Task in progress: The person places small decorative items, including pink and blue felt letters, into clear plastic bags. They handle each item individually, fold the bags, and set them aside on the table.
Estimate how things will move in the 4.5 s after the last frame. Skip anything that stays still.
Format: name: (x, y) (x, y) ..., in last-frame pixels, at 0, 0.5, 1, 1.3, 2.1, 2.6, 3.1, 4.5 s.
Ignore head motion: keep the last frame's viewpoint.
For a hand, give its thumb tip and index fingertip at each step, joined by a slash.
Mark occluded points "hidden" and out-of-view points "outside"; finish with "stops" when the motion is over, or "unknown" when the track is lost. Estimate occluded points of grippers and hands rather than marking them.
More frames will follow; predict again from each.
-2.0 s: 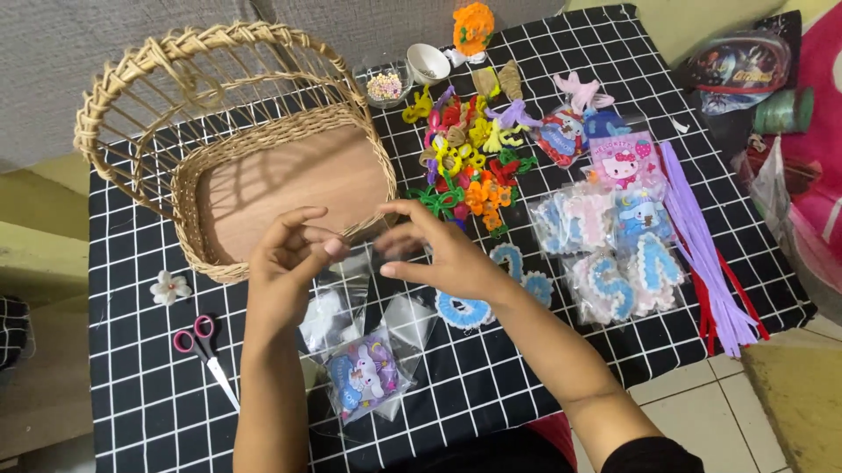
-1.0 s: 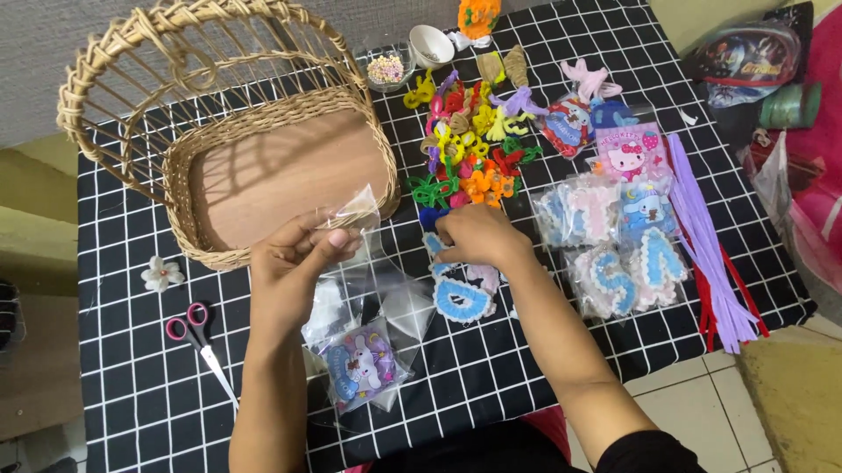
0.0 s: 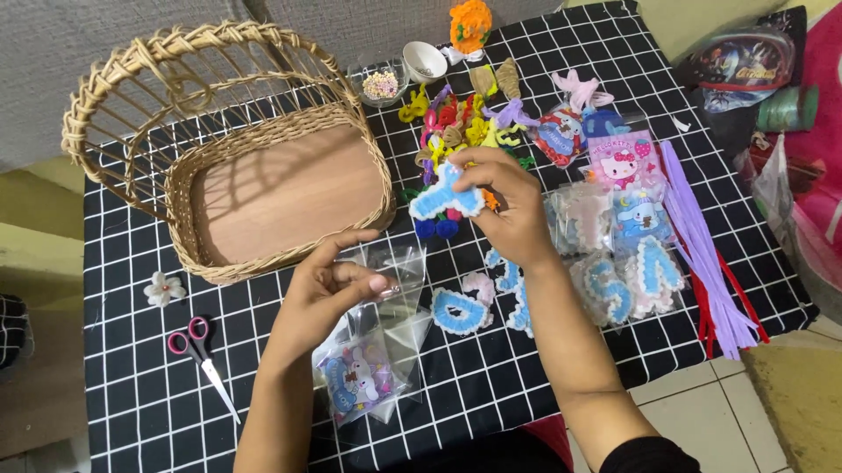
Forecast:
blue and white fuzzy letter: (446, 196) (434, 197) (423, 241) (433, 240) (405, 263) (395, 271) (397, 281) (397, 291)
clear plastic bag: (392, 296) (400, 304) (404, 311) (404, 313) (402, 310) (397, 307) (398, 303) (398, 299)
left hand: (385, 284)/(376, 229) (395, 294)/(382, 229) (400, 299)/(390, 231) (399, 300)/(392, 231) (404, 302)/(398, 235) (396, 286)/(385, 228) (402, 292)/(392, 232) (403, 296)/(382, 226)
right hand: (456, 195)/(455, 188) (453, 208)/(452, 189) (436, 242)/(432, 218) (445, 243)/(439, 221) (416, 267)/(406, 245) (416, 269)/(405, 266) (418, 302)/(407, 280) (429, 294)/(413, 269)

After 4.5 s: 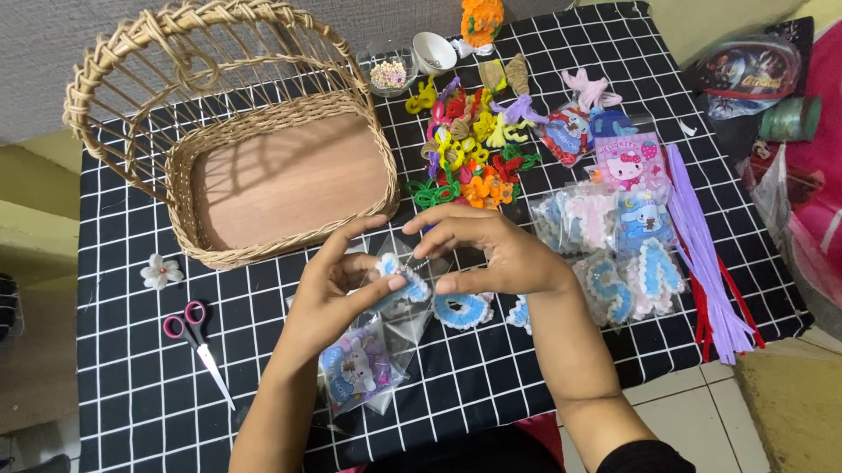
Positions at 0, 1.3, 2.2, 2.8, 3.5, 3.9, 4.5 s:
blue and white fuzzy letter: (403, 280) (412, 234) (407, 267) (399, 282) (410, 263) (405, 262) (401, 270)
clear plastic bag: (401, 289) (420, 235) (415, 263) (412, 277) (416, 258) stops
left hand: (407, 286)/(387, 215) (353, 270)/(356, 223) (386, 298)/(365, 228) (400, 305)/(379, 230) (381, 268)/(390, 216) (388, 282)/(388, 228) (410, 297)/(396, 238)
right hand: (434, 285)/(418, 259) (460, 245)/(450, 219) (470, 294)/(444, 272) (473, 309)/(438, 290) (464, 264)/(445, 261) (475, 290)/(449, 278) (482, 299)/(450, 277)

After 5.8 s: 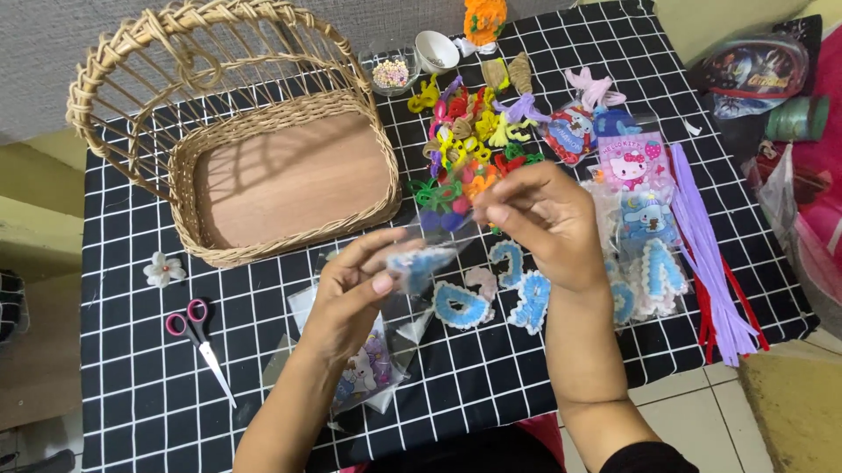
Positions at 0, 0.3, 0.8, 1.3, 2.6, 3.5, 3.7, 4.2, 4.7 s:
blue and white fuzzy letter: (418, 265) (434, 281) (426, 270) (426, 256) (417, 244) (419, 240) (420, 237) (425, 260) (418, 257)
clear plastic bag: (434, 240) (434, 254) (422, 243) (410, 220) (407, 236) (413, 241) (414, 240) (419, 261) (413, 257)
left hand: (397, 278)/(401, 231) (419, 268)/(415, 240) (383, 247)/(375, 233) (388, 259)/(390, 246) (404, 271)/(371, 206) (409, 264)/(407, 253) (415, 278)/(408, 249) (413, 287)/(411, 260) (396, 268)/(393, 252)
right hand: (487, 214)/(491, 189) (464, 224)/(471, 169) (437, 239)/(435, 178) (440, 234)/(421, 215) (433, 244)/(429, 180) (435, 264)/(433, 175) (434, 262)/(435, 175) (446, 243)/(444, 188) (434, 259)/(432, 189)

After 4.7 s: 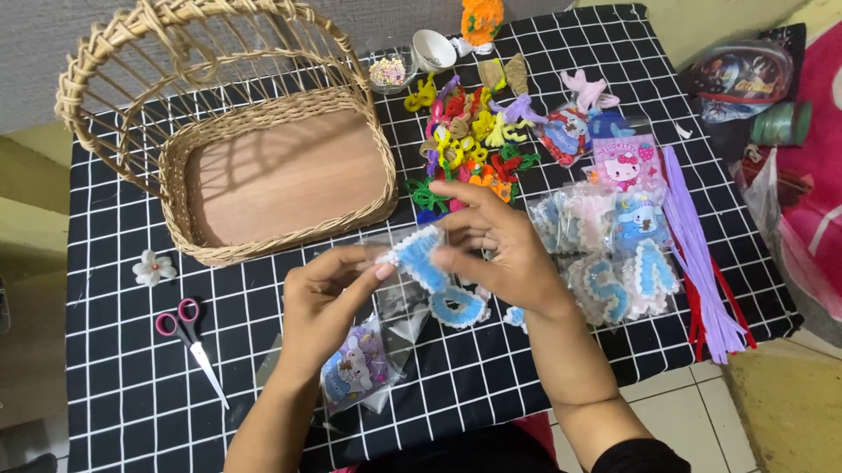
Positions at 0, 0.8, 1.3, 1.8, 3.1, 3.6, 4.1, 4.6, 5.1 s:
blue and white fuzzy letter: (416, 256) (404, 261) (477, 238) (674, 252) (653, 273) stops
clear plastic bag: (410, 256) (401, 262) (470, 240) (670, 255) (652, 276) stops
clear plastic bag: (404, 319) (404, 319) (404, 319) (404, 319) (404, 319) (404, 319) (390, 301) (429, 318) (423, 309)
left hand: (394, 267)/(391, 251) (384, 256)/(386, 239) (328, 258)/(341, 213) (279, 251)/(279, 196) (247, 249)/(241, 194) (153, 260)/(142, 204) (225, 250)/(225, 206) (410, 320)/(406, 242) (403, 301)/(395, 242)
right hand: (432, 259)/(431, 188) (419, 277)/(409, 203) (496, 254)/(495, 204) (690, 261)/(717, 221) (700, 257)/(710, 248) (412, 302)/(407, 274) (411, 289)/(394, 268) (433, 281)/(417, 227) (441, 283)/(427, 225)

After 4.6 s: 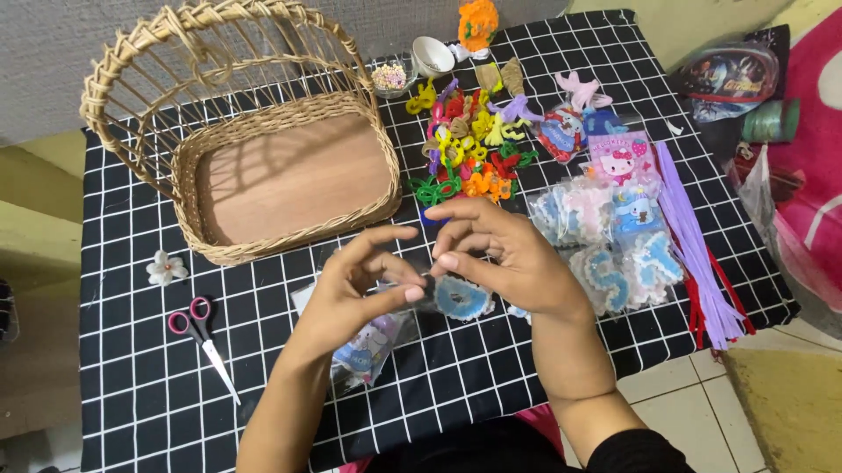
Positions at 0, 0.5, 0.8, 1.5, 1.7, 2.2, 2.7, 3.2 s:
clear plastic bag: (441, 297) (436, 288) (426, 287) (436, 279) (457, 249) (466, 224) (445, 237) (419, 317)
left hand: (422, 302)/(416, 228) (415, 283)/(406, 227) (418, 266)/(421, 274) (430, 291)/(432, 252) (425, 303)/(433, 260) (405, 289)/(407, 244) (366, 238)/(377, 219) (421, 294)/(415, 241)
right hand: (443, 262)/(427, 210) (452, 262)/(438, 206) (438, 265)/(421, 222) (444, 258)/(436, 223) (495, 205)/(512, 163) (534, 168)/(571, 128) (496, 200)/(521, 142) (433, 285)/(433, 211)

